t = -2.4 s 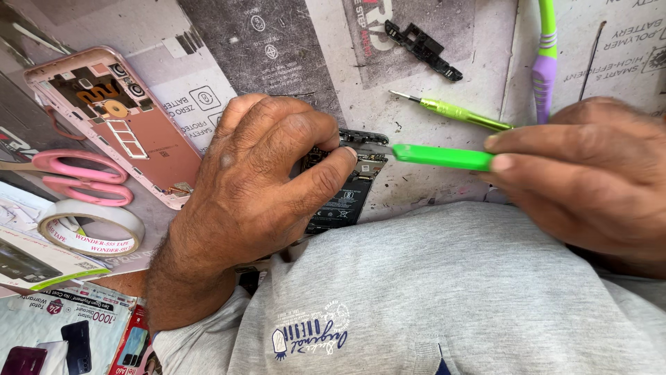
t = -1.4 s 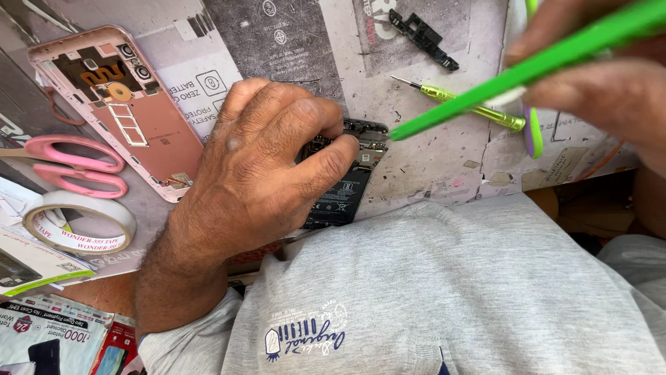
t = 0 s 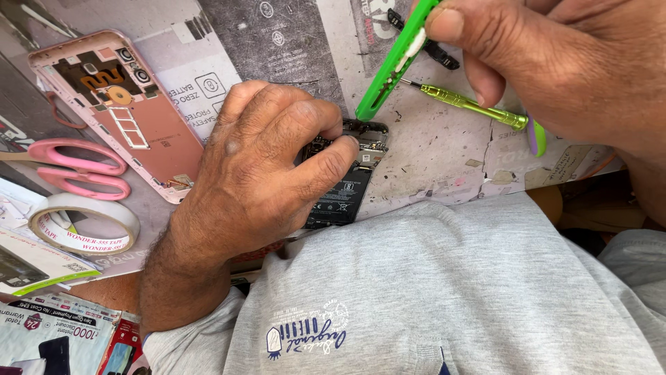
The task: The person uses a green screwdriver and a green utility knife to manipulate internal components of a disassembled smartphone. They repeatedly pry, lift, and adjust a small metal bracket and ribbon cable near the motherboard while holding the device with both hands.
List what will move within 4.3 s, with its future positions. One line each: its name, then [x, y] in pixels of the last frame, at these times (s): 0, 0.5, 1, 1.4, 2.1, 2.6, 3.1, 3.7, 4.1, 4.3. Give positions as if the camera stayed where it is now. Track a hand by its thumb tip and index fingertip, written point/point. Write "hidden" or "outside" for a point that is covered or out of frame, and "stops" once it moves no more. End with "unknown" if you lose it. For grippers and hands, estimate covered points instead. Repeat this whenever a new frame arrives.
right hand: [444, 18]/[461, 71] [461, 11]/[463, 69] [447, 20]/[459, 68] [439, 20]/[442, 62] [431, 12]/[447, 64] [419, 15]/[445, 66] [409, 9]/[437, 59] [419, 23]/[447, 69] [416, 31]/[434, 65] [420, 33]/[438, 63]

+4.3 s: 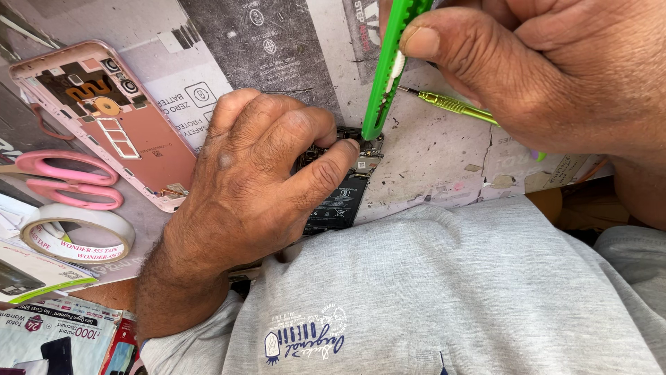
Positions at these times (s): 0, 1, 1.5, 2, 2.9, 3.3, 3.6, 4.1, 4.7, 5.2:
green utility knife: [391, 60] [400, 55] [407, 52] [423, 64] [487, 166] [435, 169] [423, 156] [457, 117] [486, 57] [486, 57]
disassembled black smartphone: [339, 191] [341, 189] [342, 189] [339, 190] [330, 225] [327, 230] [328, 213] [325, 219] [332, 209] [333, 210]
left hand: [336, 169]/[352, 152] [336, 160]/[354, 144] [332, 166]/[351, 141] [337, 164]/[351, 141] [331, 195]/[348, 163] [331, 269]/[270, 213] [322, 263]/[289, 232] [327, 261]/[303, 238] [334, 254]/[293, 237] [332, 263]/[232, 241]
right hand: [415, 39]/[434, 68] [422, 57]/[402, 39] [425, 74]/[410, 46] [415, 101]/[412, 47] [484, 209]/[471, 171] [434, 188]/[429, 134] [389, 201]/[396, 164] [444, 173]/[458, 155] [377, 179]/[373, 147] [362, 199]/[364, 153]

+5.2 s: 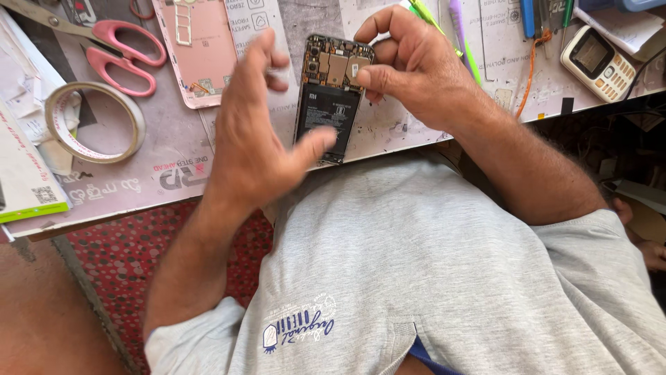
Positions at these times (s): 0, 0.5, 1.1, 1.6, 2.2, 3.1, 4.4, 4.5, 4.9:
disassembled black smartphone: [331, 99] [334, 70] [345, 65] [342, 72] [335, 73] [332, 78] stops
left hand: [328, 138]/[272, 44] [343, 55]/[336, 38] [353, 62]/[347, 38] [350, 60]/[342, 44] [334, 56]/[335, 37] [329, 59]/[330, 46] [331, 47]/[326, 42] [330, 48]/[327, 44] [325, 52]/[326, 36]
right hand: [356, 73]/[359, 41] [369, 53]/[361, 30] [372, 65]/[373, 45] [370, 61]/[367, 44] [371, 44]/[363, 26] [364, 42]/[360, 34] [354, 61]/[352, 37] [352, 60]/[351, 38] [353, 54]/[353, 40]

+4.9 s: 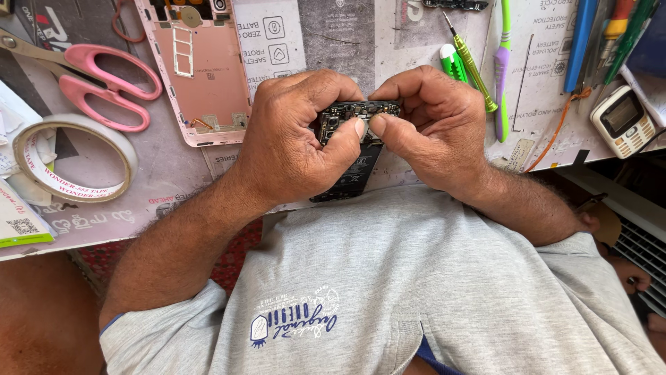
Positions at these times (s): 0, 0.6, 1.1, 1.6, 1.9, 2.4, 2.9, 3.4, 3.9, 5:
left hand: [351, 126]/[355, 109] [358, 124]/[353, 113] [356, 123]/[350, 115] [351, 122]/[345, 118] [349, 124]/[344, 118] [348, 123]/[344, 118] [355, 124]/[354, 111] stops
right hand: [379, 119]/[380, 101] [377, 123]/[380, 105] [370, 135]/[372, 107] [366, 138]/[368, 107] [365, 140]/[368, 108] [364, 138]/[367, 108] [375, 129]/[374, 104] [377, 127]/[379, 107] [379, 125]/[377, 108] [384, 130]/[378, 108]

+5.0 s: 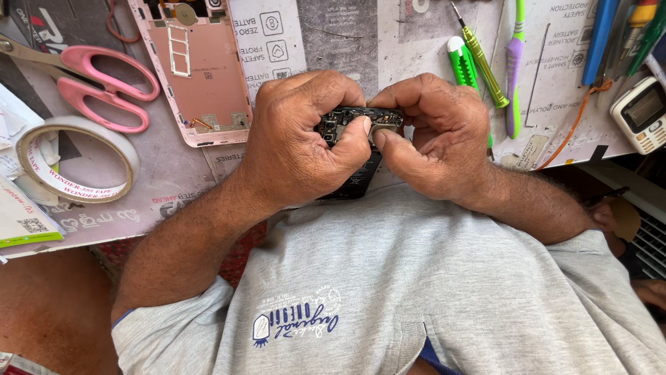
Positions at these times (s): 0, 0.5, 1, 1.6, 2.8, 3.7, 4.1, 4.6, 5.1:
left hand: [361, 124]/[355, 116] [361, 121]/[355, 113] [360, 126]/[355, 117] [346, 136]/[353, 121] [354, 130]/[350, 120] [351, 127]/[350, 117] [348, 125]/[336, 127] [351, 137]/[353, 122] [353, 129]/[351, 112]
right hand: [386, 130]/[380, 107] [382, 133]/[377, 107] [383, 126]/[380, 111] [383, 123]/[385, 113] [374, 136]/[375, 112] [375, 132]/[374, 104] [370, 139]/[368, 111] [383, 133]/[382, 111] [392, 123]/[388, 84]

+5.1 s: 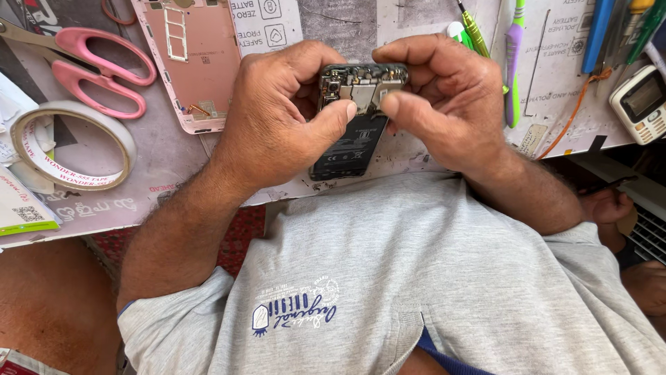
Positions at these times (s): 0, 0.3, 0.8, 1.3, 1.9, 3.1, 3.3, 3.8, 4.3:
disassembled black smartphone: [355, 121] [355, 112] [353, 111] stops
left hand: [349, 105]/[347, 87] [350, 97]/[348, 78] [343, 96]/[345, 72] [349, 98]/[349, 61] [361, 103]/[347, 34] [363, 104]/[342, 34] [354, 112]/[343, 25] [349, 112]/[350, 26] [351, 112]/[345, 32]
right hand: [388, 100]/[384, 60] [384, 114]/[376, 76] [388, 111]/[376, 83] [388, 107]/[378, 87] [380, 107]/[371, 89] [380, 101]/[372, 84] [383, 100]/[376, 81] [381, 102]/[377, 85] [380, 114]/[373, 87]

